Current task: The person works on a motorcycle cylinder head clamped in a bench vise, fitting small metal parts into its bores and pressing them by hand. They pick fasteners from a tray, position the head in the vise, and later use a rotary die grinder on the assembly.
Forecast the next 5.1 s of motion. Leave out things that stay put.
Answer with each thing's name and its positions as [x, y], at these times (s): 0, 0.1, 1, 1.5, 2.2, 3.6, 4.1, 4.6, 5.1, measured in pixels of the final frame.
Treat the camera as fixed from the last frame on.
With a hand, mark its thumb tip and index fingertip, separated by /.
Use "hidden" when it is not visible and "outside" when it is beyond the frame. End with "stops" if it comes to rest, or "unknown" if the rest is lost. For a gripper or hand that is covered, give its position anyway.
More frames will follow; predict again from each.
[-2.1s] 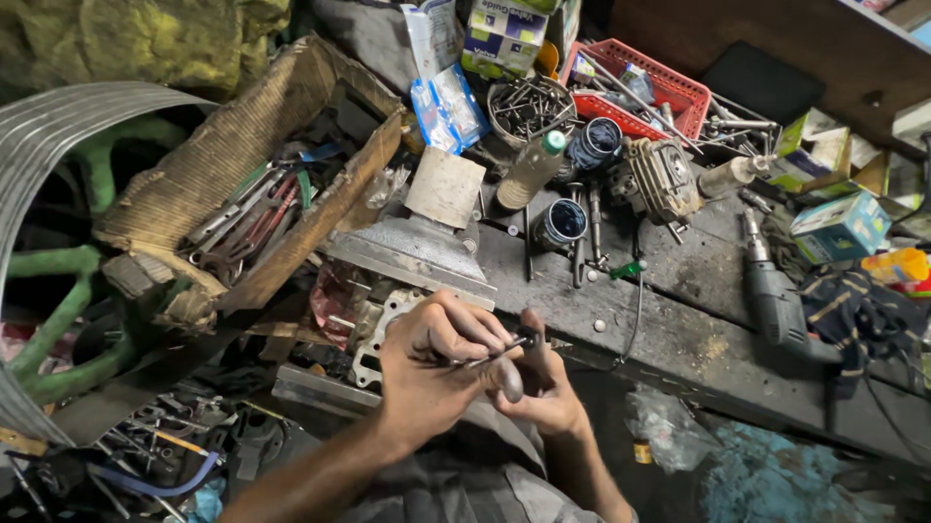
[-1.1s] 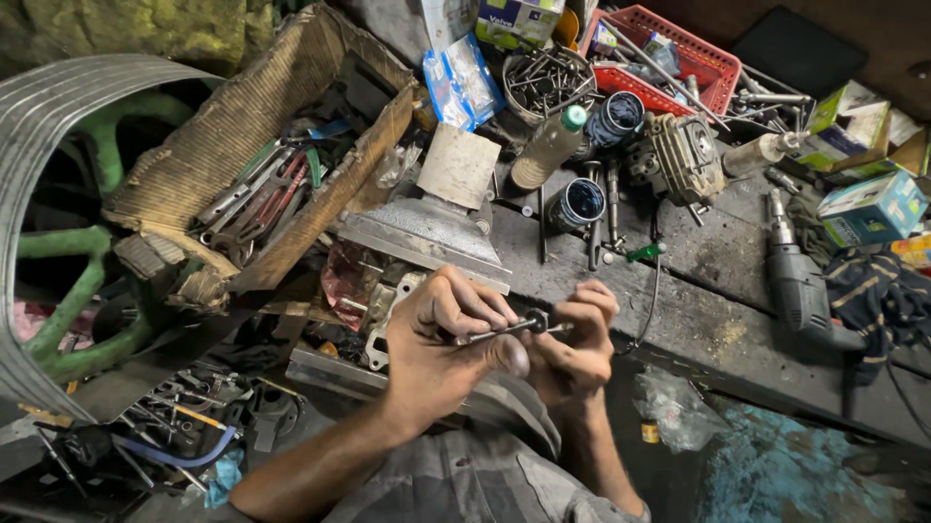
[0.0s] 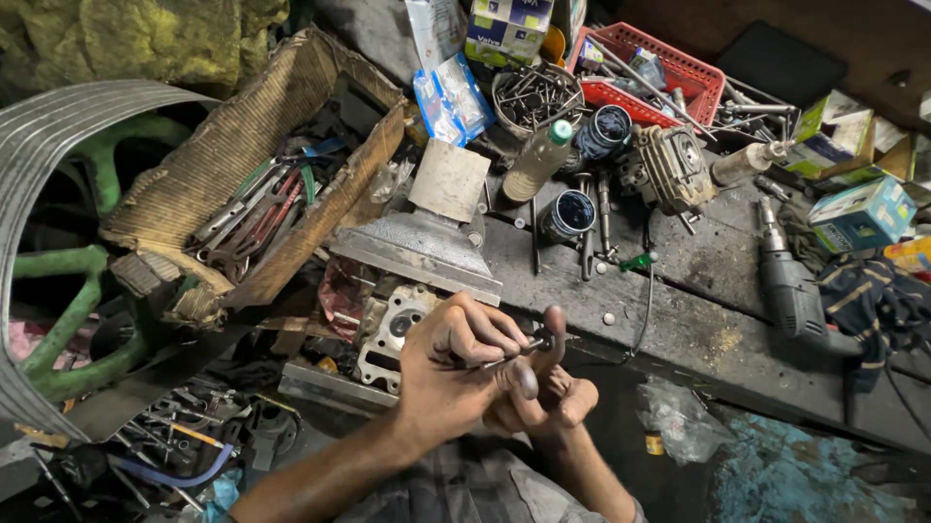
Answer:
small steel engine valve: [516, 352] [514, 352] [524, 381] [509, 386] [478, 339] [422, 331] stops
left hand: [529, 365]/[481, 363] [526, 364]/[476, 363] [527, 400]/[484, 395] [491, 457]/[482, 467] [393, 454]/[394, 460] [429, 372]/[418, 348] [439, 373]/[421, 334] [445, 368]/[429, 332] [452, 372]/[435, 339]
right hand: [568, 419]/[556, 324] [567, 426]/[554, 333] [574, 442]/[558, 352] [516, 399]/[532, 381] [478, 339]/[498, 304] [516, 325]/[522, 300] [484, 335]/[464, 330] [482, 325]/[454, 319] [480, 328]/[455, 322]

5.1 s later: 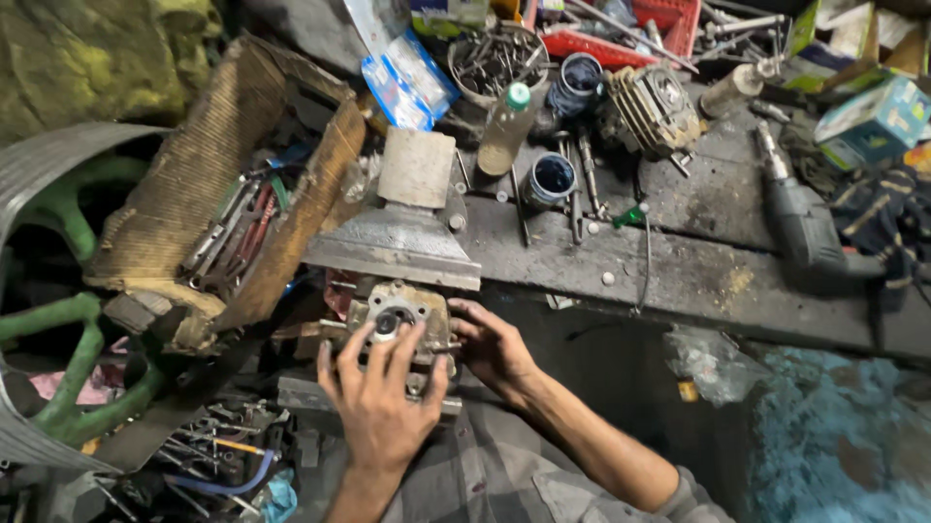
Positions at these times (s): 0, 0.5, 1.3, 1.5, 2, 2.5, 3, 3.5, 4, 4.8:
thin dark lapping tube: [519, 206] [519, 206] [519, 206] [519, 206] [523, 210] [603, 251] [494, 320] hidden hidden hidden
left hand: [440, 358]/[416, 329] [428, 351]/[404, 324] [419, 353]/[389, 337] [419, 353]/[393, 334] [420, 348]/[406, 327] [423, 353]/[397, 327] [444, 366]/[409, 327] [442, 424]/[421, 329] [433, 420]/[423, 317] [434, 419]/[406, 313]
right hand: [469, 309]/[445, 306] [444, 326]/[431, 326] [447, 330]/[436, 333] [450, 326]/[443, 321] [524, 249]/[547, 250] [678, 304]/[577, 290] [500, 332]/[485, 314] [447, 326]/[435, 320] stops

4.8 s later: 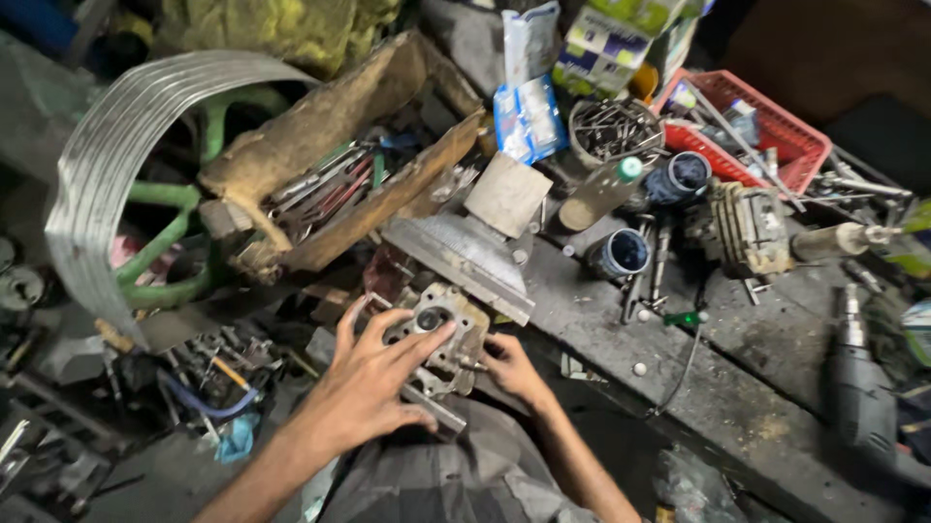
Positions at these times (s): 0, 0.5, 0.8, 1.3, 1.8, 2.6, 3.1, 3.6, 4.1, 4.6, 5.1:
plastic oil bottle with green cap: [599, 193] [599, 193] [599, 193] [599, 193] [601, 197] [581, 297] [636, 277] [610, 282] [715, 215] [597, 200] [596, 191]
left hand: [432, 432]/[450, 323] [434, 432]/[432, 308] [437, 429]/[446, 302] [459, 457]/[467, 367] [509, 481]/[524, 448] [487, 380]/[489, 357] [490, 378]/[490, 354] [491, 376]/[488, 353] [492, 377]/[488, 354] [491, 370]/[483, 346] [495, 363]/[483, 340]
right hand: [467, 347]/[460, 336] [470, 351]/[457, 342] [465, 352]/[459, 336] [489, 364]/[484, 331] [570, 202]/[641, 161] [554, 296]/[533, 288] [612, 277]/[613, 254] [577, 270]/[575, 254] [635, 234]/[726, 182] [578, 174]/[631, 142] [573, 311]/[588, 293]

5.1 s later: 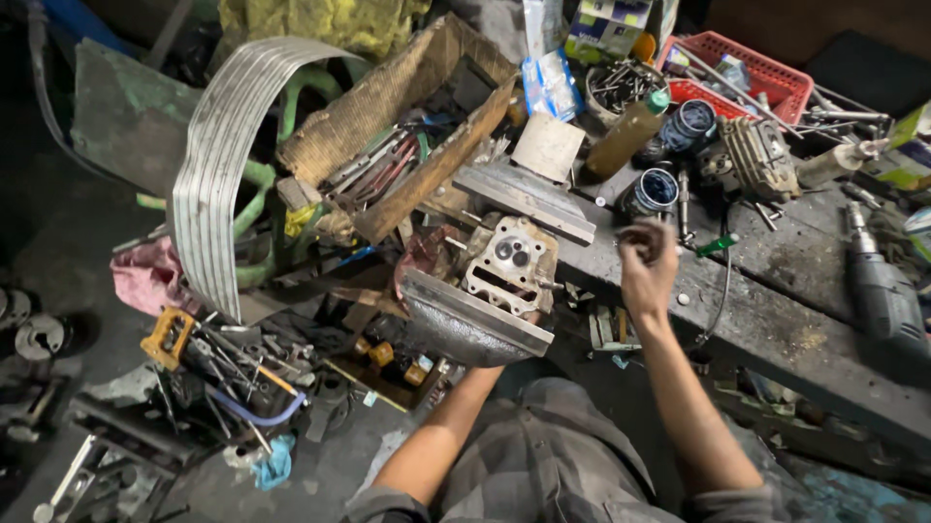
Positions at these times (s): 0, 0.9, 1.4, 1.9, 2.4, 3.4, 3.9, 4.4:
left hand: [551, 309]/[532, 297] [536, 275]/[511, 267] [543, 278]/[522, 268] [542, 269]/[530, 258] [536, 286]/[527, 273] [513, 291]/[512, 282] [527, 296]/[518, 293] [509, 298]/[509, 302]
right hand: [623, 238]/[635, 219] [560, 266]/[531, 247] [566, 245]/[529, 240] [542, 271]/[517, 238] [577, 236]/[572, 234] [522, 277]/[497, 295] [520, 257]/[493, 272] [517, 269]/[494, 283]

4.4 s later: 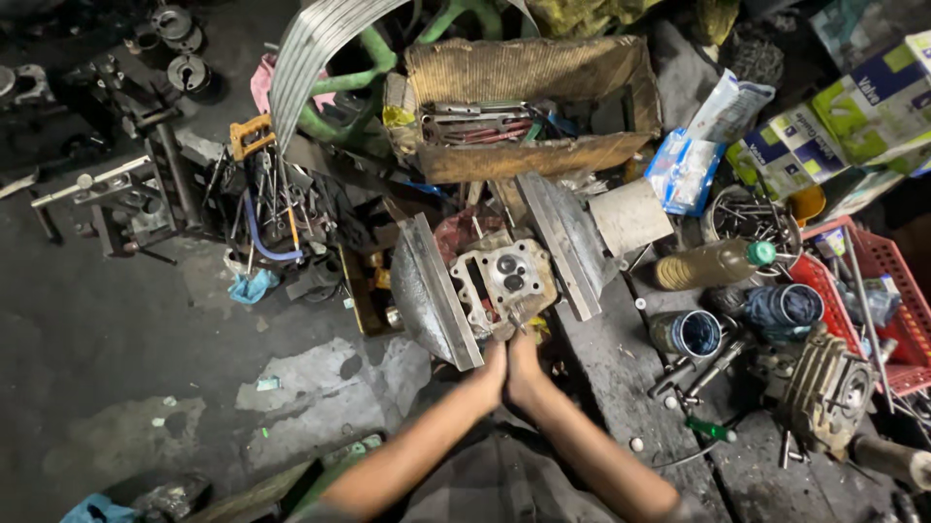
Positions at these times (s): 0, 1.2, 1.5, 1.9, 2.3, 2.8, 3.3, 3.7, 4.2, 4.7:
small steel engine valve: [514, 283] [516, 288] [515, 289] [513, 293] [513, 292] [513, 293] [515, 293] [518, 295] [522, 302] [523, 304]
left hand: [495, 318]/[497, 323] [497, 310]/[510, 308] [501, 317]/[511, 314] [509, 330]/[518, 330] [500, 317]/[511, 316] [504, 322]/[514, 319] [513, 332]/[521, 329] [511, 332]/[519, 329] [504, 328]/[513, 326] [509, 339]/[522, 345]
right hand: [517, 299]/[492, 295] [522, 309]/[497, 302] [526, 302]/[498, 301] [517, 304]/[500, 303] [526, 306]/[502, 301] [523, 310]/[498, 307] [525, 300]/[497, 294] [525, 298]/[496, 294] [517, 321]/[502, 313] [513, 323]/[489, 327]

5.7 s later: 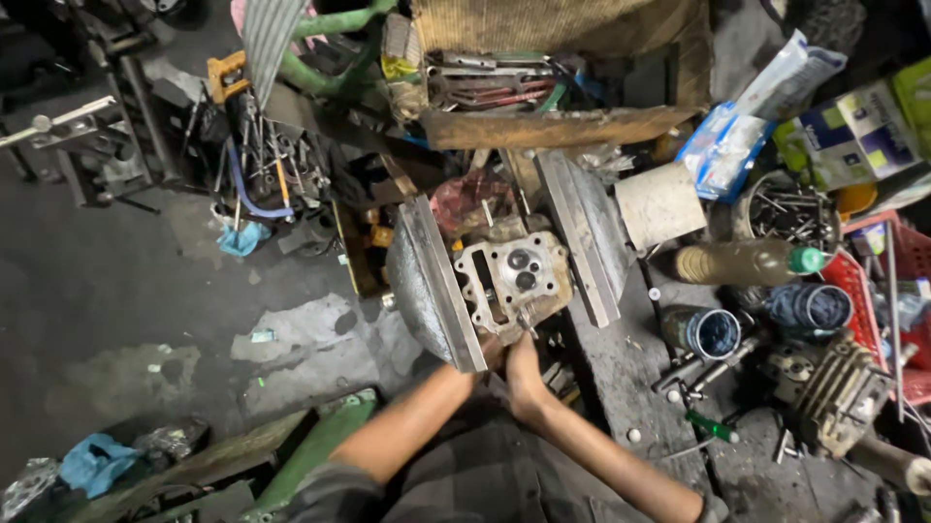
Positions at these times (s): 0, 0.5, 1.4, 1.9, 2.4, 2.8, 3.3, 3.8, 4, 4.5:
left hand: [534, 323]/[545, 305] [513, 315]/[523, 315] [507, 310]/[516, 307] [516, 315]/[514, 302] [516, 309]/[516, 297] [514, 312]/[514, 302] [508, 309]/[510, 300] [510, 318]/[506, 312] [514, 314]/[517, 300] [524, 325]/[514, 303]

